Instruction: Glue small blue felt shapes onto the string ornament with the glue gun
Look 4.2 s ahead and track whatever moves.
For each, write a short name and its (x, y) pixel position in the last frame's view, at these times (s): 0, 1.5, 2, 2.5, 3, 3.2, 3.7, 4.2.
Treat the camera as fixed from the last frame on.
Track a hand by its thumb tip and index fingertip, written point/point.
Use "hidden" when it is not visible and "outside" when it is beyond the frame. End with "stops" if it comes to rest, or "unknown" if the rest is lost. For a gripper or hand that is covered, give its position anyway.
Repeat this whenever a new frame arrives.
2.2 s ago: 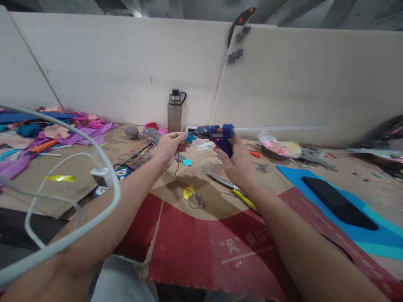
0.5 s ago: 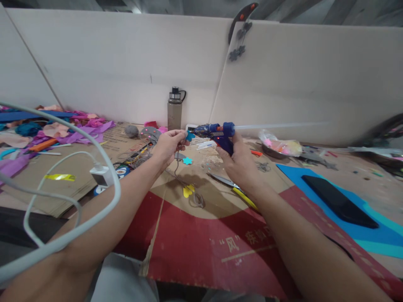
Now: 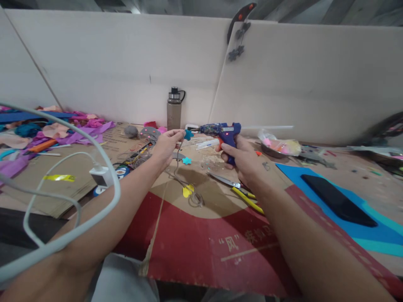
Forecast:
blue hot glue gun: (225, 133) (224, 134) (226, 134) (218, 158) hidden hidden hidden hidden
string ornament with blue felt shape: (188, 134) (190, 136) (191, 136) (198, 141) (205, 148) (207, 149) stops
left hand: (186, 132)/(185, 134) (189, 134)/(187, 136) (189, 134)/(187, 136) (195, 140)/(195, 140) (203, 147)/(203, 145) (207, 147)/(208, 145) (207, 151)/(209, 151) (209, 148)/(205, 149)
right hand: (221, 145)/(223, 140) (220, 146)/(222, 133) (223, 145)/(224, 135) (222, 145)/(224, 150) (207, 150)/(211, 147) (213, 146)/(213, 148) stops

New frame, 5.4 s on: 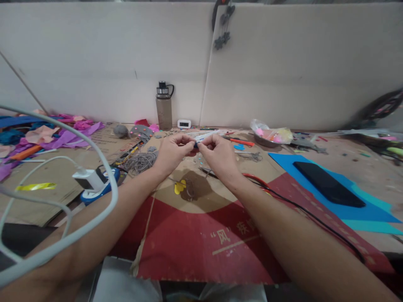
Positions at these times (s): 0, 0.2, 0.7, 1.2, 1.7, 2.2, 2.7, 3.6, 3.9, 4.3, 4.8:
string ornament with blue felt shape: (196, 145) (196, 145) (195, 144) (196, 145) (196, 147) (195, 147) (195, 146) (196, 150) (196, 152) stops
left hand: (198, 143)/(197, 143) (198, 143)/(196, 144) (196, 141)/(195, 143) (197, 141)/(196, 144) (198, 146)/(199, 143) (197, 141)/(195, 147) (197, 139)/(193, 146) (198, 146)/(195, 150) (198, 145)/(195, 152) stops

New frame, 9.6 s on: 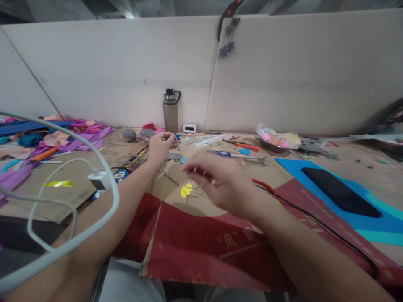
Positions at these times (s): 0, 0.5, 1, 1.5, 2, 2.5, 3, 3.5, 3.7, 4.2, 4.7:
blue hot glue gun: (221, 154) (221, 154) (220, 156) (225, 136) (216, 129) (212, 132) stops
string ornament with blue felt shape: (178, 138) (179, 134) (183, 138) (183, 136) (183, 138) stops
left hand: (176, 135)/(176, 137) (178, 132)/(176, 133) (182, 134)/(181, 136) (182, 134)/(180, 135) (182, 134)/(182, 136) stops
right hand: (192, 174)/(184, 175) (218, 140)/(211, 139) (224, 162)/(225, 165) (225, 150)/(225, 145) (213, 145)/(209, 138) (210, 145)/(208, 138) (210, 147)/(207, 133) (210, 148)/(208, 137) stops

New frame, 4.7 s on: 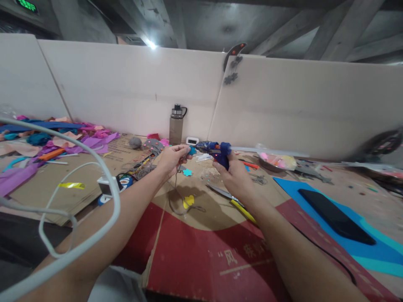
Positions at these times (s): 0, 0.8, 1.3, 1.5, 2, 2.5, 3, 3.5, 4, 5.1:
blue hot glue gun: (219, 151) (219, 151) (219, 151) (219, 152) (224, 148) (225, 167) hidden hidden hidden hidden
string ornament with blue felt shape: (193, 151) (192, 151) (192, 151) (192, 152) (191, 150) (196, 155) (198, 160) (207, 161) stops
left hand: (192, 148)/(190, 150) (193, 148)/(191, 151) (192, 148)/(190, 150) (193, 148)/(190, 151) (191, 148)/(188, 150) (195, 153)/(193, 154) (200, 158)/(202, 158) (206, 160)/(207, 159) (207, 162)/(208, 162) (209, 160)/(206, 161)
right hand: (216, 162)/(214, 153) (216, 162)/(214, 152) (216, 162)/(215, 153) (216, 163)/(215, 154) (217, 159)/(217, 153) (225, 170)/(226, 172) (204, 163)/(210, 160) (211, 160)/(211, 162) (213, 158)/(212, 163) (212, 157)/(212, 166)

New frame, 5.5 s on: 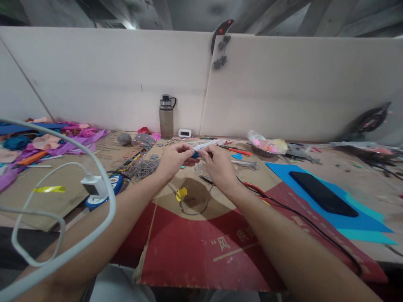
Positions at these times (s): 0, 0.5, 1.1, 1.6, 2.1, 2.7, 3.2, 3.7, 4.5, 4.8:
string ornament with blue felt shape: (196, 155) (196, 156) (197, 156) (198, 158) (198, 160) (199, 158) (206, 155) (206, 153) (203, 156) (202, 155)
left hand: (198, 150)/(194, 152) (198, 150)/(195, 151) (200, 150)/(196, 151) (199, 153)/(199, 154) (198, 155)/(199, 158) (189, 150)/(190, 154) (162, 140)/(159, 143) (167, 137)/(169, 140) (169, 134)/(169, 143) (179, 151)/(185, 152)
right hand: (200, 149)/(202, 158) (199, 150)/(202, 158) (200, 150)/(200, 153) (200, 151)/(201, 157) (200, 154)/(200, 158) (201, 153)/(204, 159) (207, 148)/(212, 156) (209, 147)/(212, 155) (206, 150)/(205, 156) (206, 150)/(206, 156)

